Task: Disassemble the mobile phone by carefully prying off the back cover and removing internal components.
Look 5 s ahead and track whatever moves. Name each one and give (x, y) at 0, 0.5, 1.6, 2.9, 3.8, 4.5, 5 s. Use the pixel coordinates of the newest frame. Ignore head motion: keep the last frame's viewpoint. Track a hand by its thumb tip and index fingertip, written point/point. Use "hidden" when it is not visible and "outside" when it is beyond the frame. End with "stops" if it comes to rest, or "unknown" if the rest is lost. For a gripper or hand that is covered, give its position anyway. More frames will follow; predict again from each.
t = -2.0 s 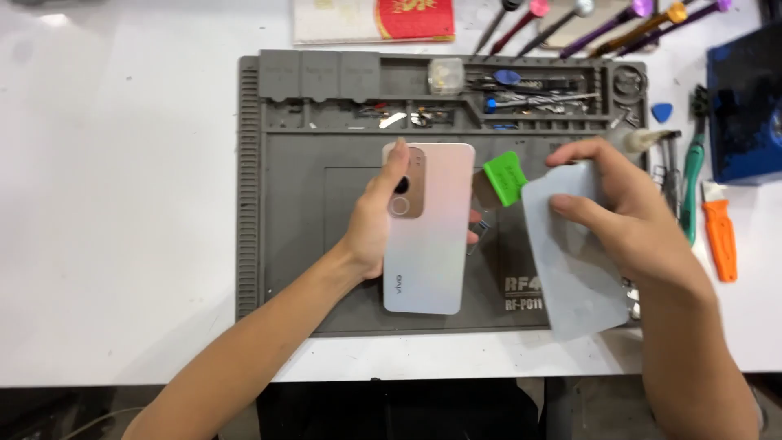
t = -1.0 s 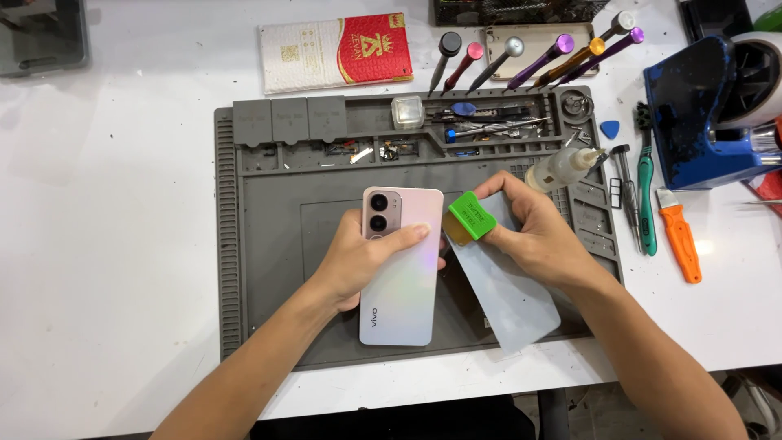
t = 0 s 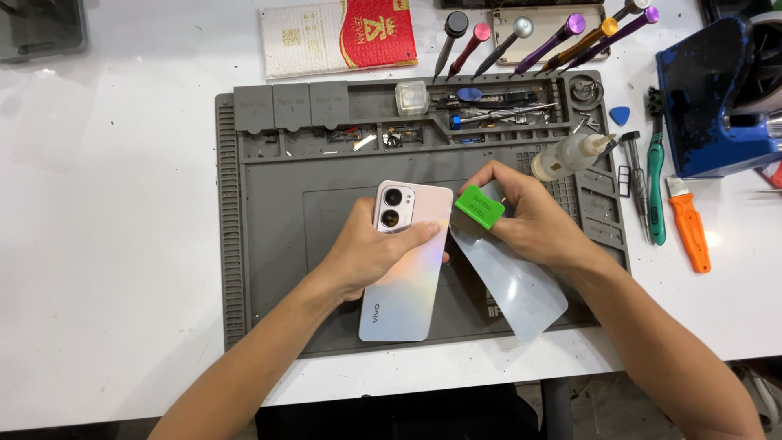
thin gray pry sheet: (508, 266) (514, 259) (505, 249) (495, 262) (490, 261) (499, 256) (501, 252)
small green scraper: (478, 208) (468, 213) (655, 99) (610, 127) stops
left hand: (452, 227)/(433, 239) (450, 220)/(438, 227) (431, 220)/(435, 217) (429, 209)/(441, 179) (436, 221)/(442, 188) (437, 226)/(439, 190) (452, 224)/(453, 194)
right hand: (456, 212)/(456, 193) (480, 193)/(469, 177) (658, 109)/(652, 91) (451, 221)/(464, 223) (437, 209)/(458, 220) (429, 208)/(442, 211) (454, 215)/(464, 228)

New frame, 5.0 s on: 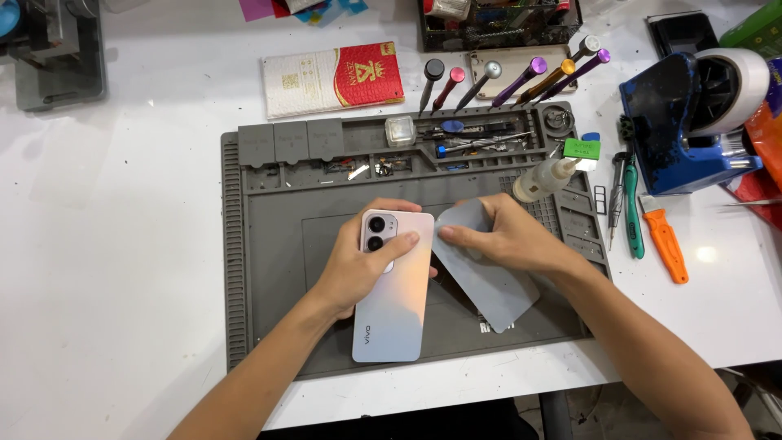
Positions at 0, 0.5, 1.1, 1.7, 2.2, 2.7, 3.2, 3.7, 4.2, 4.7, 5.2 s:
pink vivo smartphone: (392, 286) (392, 286) (388, 286) (384, 286) (379, 288) (374, 291) (372, 291) (378, 295) (379, 288) (386, 276) (391, 233)
thin gray pry sheet: (486, 269) (480, 265) (491, 260) (486, 271) (490, 273) (480, 267) (479, 259) (526, 234) (484, 270) (483, 224) (488, 230)
left hand: (436, 243)/(437, 216) (431, 245)/(427, 212) (439, 260)/(440, 225) (372, 195)/(433, 239) (377, 186)/(431, 259) (380, 193)/(422, 269) (383, 195)/(424, 271) (397, 201)/(430, 277) (399, 201)/(432, 263) (421, 226)/(408, 247) (432, 240)/(416, 217)
right hand: (441, 236)/(451, 248) (427, 219)/(434, 232) (432, 217)/(441, 232) (438, 238)/(439, 245) (435, 223)/(440, 232) (428, 218)/(440, 229) (427, 217)/(440, 229) (414, 215)/(431, 226) (426, 214)/(439, 221) (433, 222)/(440, 219) (452, 222)/(446, 224)

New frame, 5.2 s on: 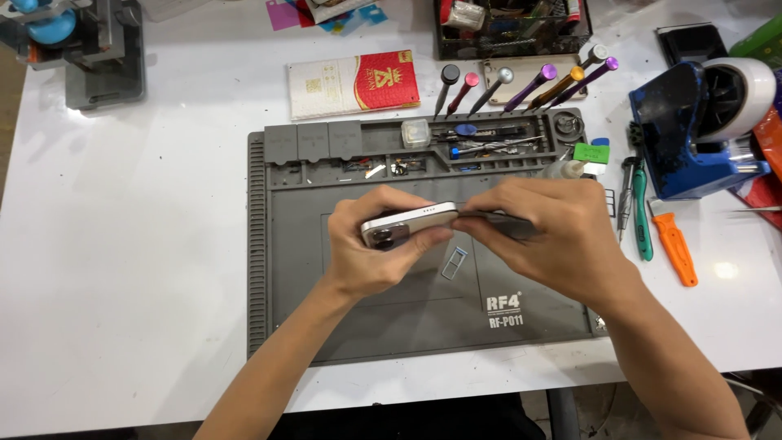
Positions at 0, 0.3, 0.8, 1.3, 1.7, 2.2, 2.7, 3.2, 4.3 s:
pink vivo smartphone: (409, 225) (418, 216) (437, 213) stops
thin gray pry sheet: (501, 221) (502, 227) (520, 227) (514, 227) (505, 220) (502, 224) (499, 233) (490, 241) (495, 245)
left hand: (447, 233)/(433, 209) (459, 237)/(444, 216) (428, 225)/(464, 218) (418, 209)/(454, 216) (394, 215)/(453, 210) (393, 217)/(452, 215) (412, 205)/(449, 215) (417, 211)/(448, 223) (396, 212)/(452, 217)
right hand: (467, 215)/(462, 216) (461, 221)/(474, 213) (475, 222)/(482, 217) (474, 222)/(473, 221) (468, 224)/(469, 217) (463, 225)/(472, 218) (463, 222)/(476, 220) (460, 229)/(477, 231) (465, 236)/(472, 232)

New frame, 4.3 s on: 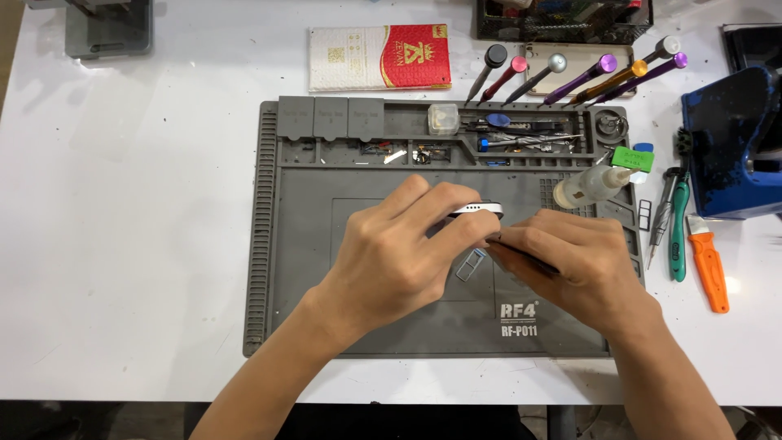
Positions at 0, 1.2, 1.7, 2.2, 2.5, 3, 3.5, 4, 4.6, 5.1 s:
pink vivo smartphone: (467, 213) (474, 216) (469, 222) (468, 222) (471, 223) (459, 227) (452, 222) (451, 225) (458, 218) (466, 221)
thin gray pry sheet: (523, 257) (520, 256) (515, 260) (510, 260) (509, 262) (504, 268) (500, 267) (499, 270) (501, 263) (507, 261)
left hand: (421, 213)/(484, 226) (481, 218)/(476, 237) (448, 216)/(485, 238) (437, 218)/(478, 240) (429, 220)/(479, 242) (448, 219)/(460, 246) (449, 215)/(453, 238) (452, 222)/(454, 240) (456, 216)/(461, 234) (437, 213)/(476, 236)
right hand: (490, 243)/(498, 240) (487, 248)/(496, 245) (482, 249)/(496, 249) (483, 251)/(496, 253) (483, 250)/(492, 253) (476, 260)/(482, 256) (475, 256)/(486, 256) (476, 262)/(485, 258) (472, 256)/(481, 249) (480, 252)/(499, 253)

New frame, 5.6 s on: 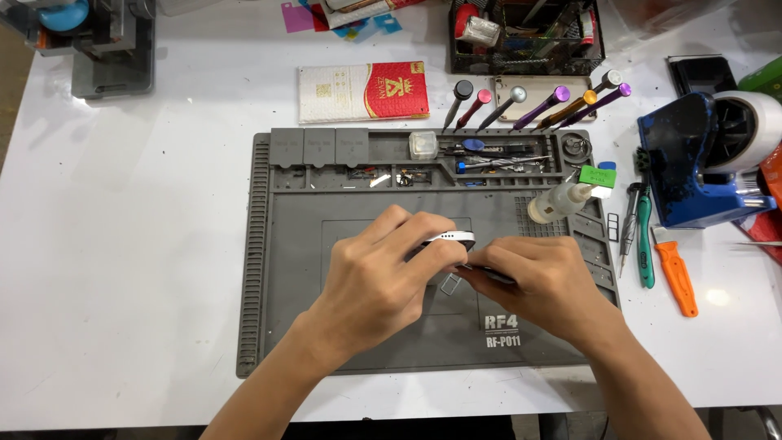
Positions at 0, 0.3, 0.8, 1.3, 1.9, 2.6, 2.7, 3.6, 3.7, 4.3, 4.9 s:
pink vivo smartphone: (445, 241) (453, 240) (456, 236) (463, 228) (461, 236) (459, 236) (455, 235) (432, 237) (432, 235) (456, 244) (453, 240)
thin gray pry sheet: (491, 274) (490, 275) (498, 268) (501, 265) (498, 270) (502, 298) (502, 298) (492, 310) (493, 310) (502, 325) (499, 328)
left hand: (406, 240)/(455, 254) (428, 237)/(457, 256) (442, 226)/(465, 249) (434, 224)/(468, 241) (429, 228)/(465, 249) (437, 232)/(462, 253) (449, 236)/(457, 254) (424, 225)/(431, 242) (428, 226)/(431, 239) (422, 232)/(457, 252) (437, 225)/(455, 243)
right hand: (460, 267)/(481, 268) (464, 268)/(482, 270) (474, 258)/(495, 266) (472, 259)/(489, 269) (470, 264)/(482, 267) (454, 266)/(482, 270) (453, 268)/(470, 267) (447, 275)/(468, 276) (446, 274)/(467, 276) (441, 278)/(461, 271) (440, 278)/(475, 280)

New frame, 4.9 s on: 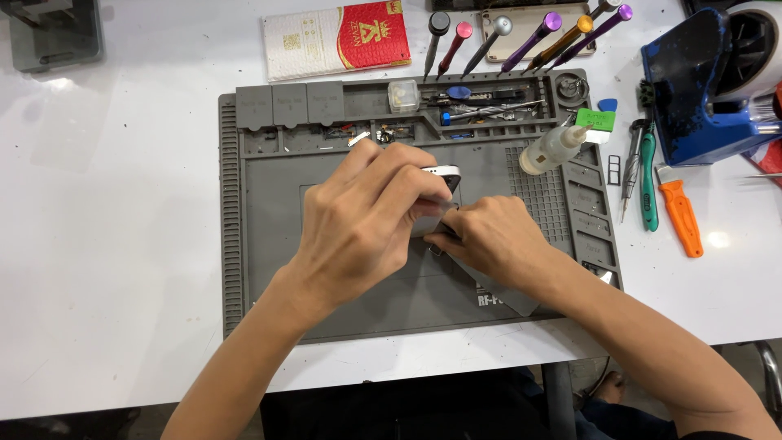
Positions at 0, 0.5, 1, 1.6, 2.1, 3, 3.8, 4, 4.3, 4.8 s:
pink vivo smartphone: (434, 189) (427, 187) (420, 185) (358, 184) (388, 200) (379, 199) (376, 201) (379, 200) (378, 198) (411, 186)
thin gray pry sheet: (495, 284) (495, 291) (496, 282) (518, 257) (539, 250) (562, 276) (543, 286) stops
light blue SIM tray: (440, 242) (440, 242) (440, 242) (440, 242) (440, 242) (440, 242) (426, 147) (423, 126) (405, 134) (405, 134)
left hand: (416, 174)/(435, 193) (415, 166)/(429, 181) (413, 162)/(424, 174) (332, 140)/(310, 129) (361, 156)/(336, 147) (346, 150)/(325, 142) (345, 154)/(325, 142) (348, 156)/(330, 142) (349, 153)/(331, 138) (376, 170)/(352, 157)
right hand: (433, 237)/(470, 237) (427, 238)/(458, 230) (442, 230)/(468, 236) (463, 232)/(461, 210) (488, 220)/(502, 205) (515, 233)/(510, 195) (466, 199)/(463, 190) (441, 134)/(436, 128) (452, 152)/(444, 144) (457, 200)/(445, 171)

